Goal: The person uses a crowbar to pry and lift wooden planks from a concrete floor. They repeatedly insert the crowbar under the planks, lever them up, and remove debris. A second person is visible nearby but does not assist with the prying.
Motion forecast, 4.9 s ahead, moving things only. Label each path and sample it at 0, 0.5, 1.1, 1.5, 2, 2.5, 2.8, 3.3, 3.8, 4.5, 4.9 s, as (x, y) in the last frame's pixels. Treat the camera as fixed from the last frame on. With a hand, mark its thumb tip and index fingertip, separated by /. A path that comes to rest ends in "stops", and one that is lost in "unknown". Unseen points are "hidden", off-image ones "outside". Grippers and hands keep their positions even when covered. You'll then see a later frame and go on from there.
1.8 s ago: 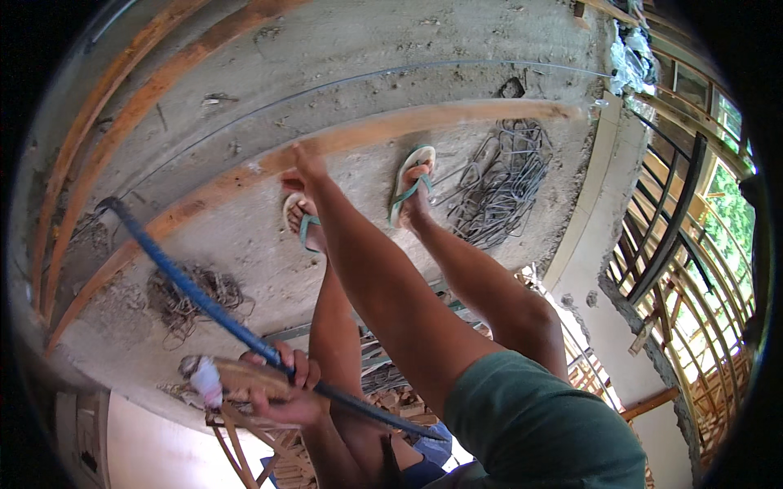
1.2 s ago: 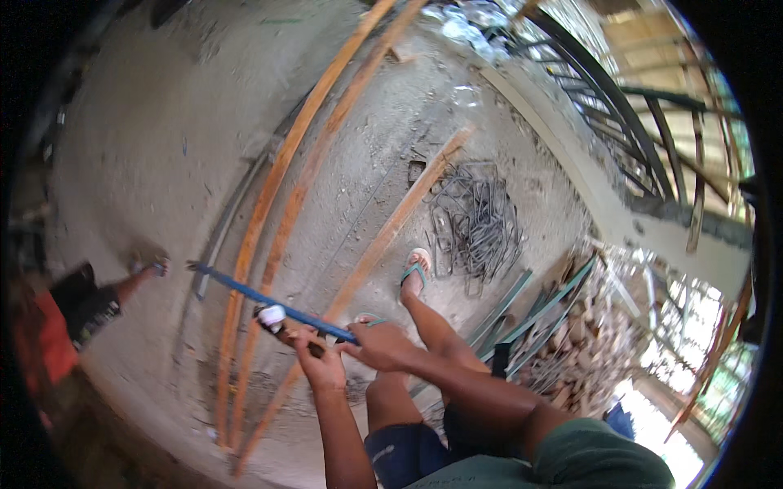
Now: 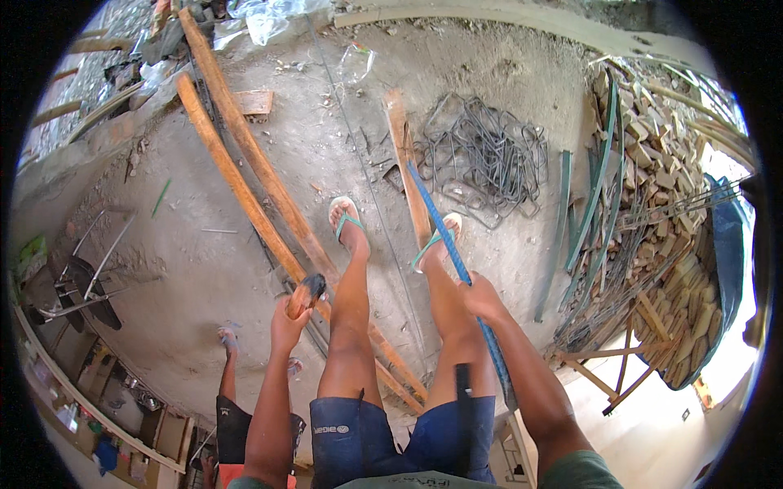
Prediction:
blue crowbar: (466, 279) (452, 268) (466, 261) (451, 258) (430, 247) (438, 248) (466, 274) (474, 284) (452, 256) (450, 246) (448, 240)
wooden-handled hammer: (305, 296) (389, 224) (414, 162) (415, 167) (415, 167) (415, 167) (415, 167) (398, 178) (395, 211) (410, 165) (405, 167)
left hand: (310, 311)/(291, 299) (382, 238)/(375, 216) (409, 179)/(399, 162) (450, 262)/(450, 258) (440, 263)/(438, 262) (449, 274)/(449, 274) (434, 222)/(421, 204) (398, 194)/(381, 178) (390, 226)/(382, 204) (400, 180)/(387, 165) (394, 190)/(383, 166)
right hand: (460, 283)/(464, 284) (449, 279)/(454, 280) (475, 282)/(471, 285) (463, 297)/(470, 298) (450, 312)/(455, 314) (462, 313)/(466, 312) (476, 323)/(478, 332) (494, 338)/(498, 344) (465, 296)/(473, 302) (473, 295)/(480, 304) (478, 291)/(486, 299)

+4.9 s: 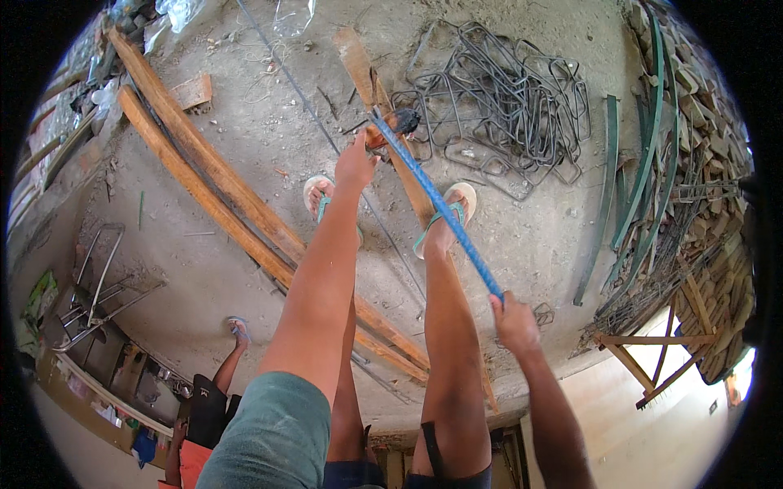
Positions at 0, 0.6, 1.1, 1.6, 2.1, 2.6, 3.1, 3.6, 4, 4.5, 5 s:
blue crowbar: (454, 225) (433, 230) (434, 202) (434, 225) (495, 304) (530, 289) outside outside outside outside outside
left hand: (378, 160)/(360, 131) (381, 166)/(371, 125) (456, 231)/(461, 221) (455, 270)/(454, 269) (394, 318)/(393, 292) (310, 455)/(302, 442) outside outside outside outside outside
right hand: (495, 300)/(506, 307) (463, 308)/(471, 317) (475, 284)/(482, 289) (470, 310)/(477, 312) (488, 319)/(493, 338) (553, 338)/(568, 341) outside (424, 406)/(445, 395) (579, 368)/(581, 365) (567, 424)/(573, 404) (572, 448)/(578, 422)

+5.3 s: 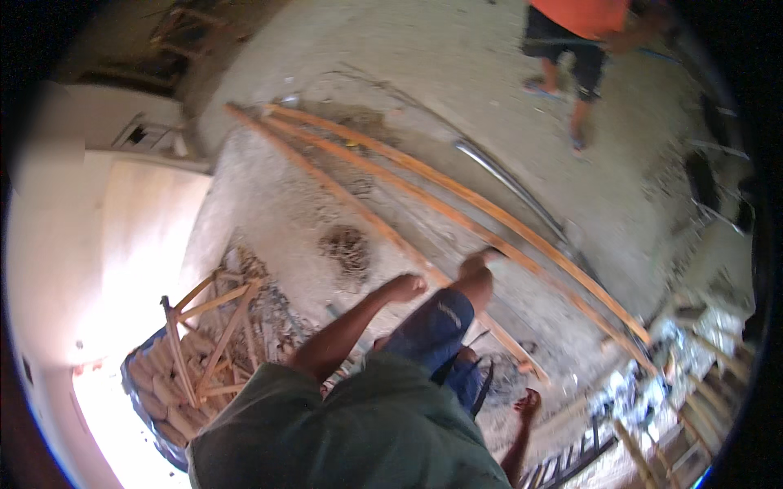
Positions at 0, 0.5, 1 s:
left hand: (426, 292)/(421, 290) (394, 329)/(395, 327) (398, 347)/(401, 341)
right hand: (528, 393)/(526, 390) (455, 314)/(461, 304) (448, 303)/(452, 289)

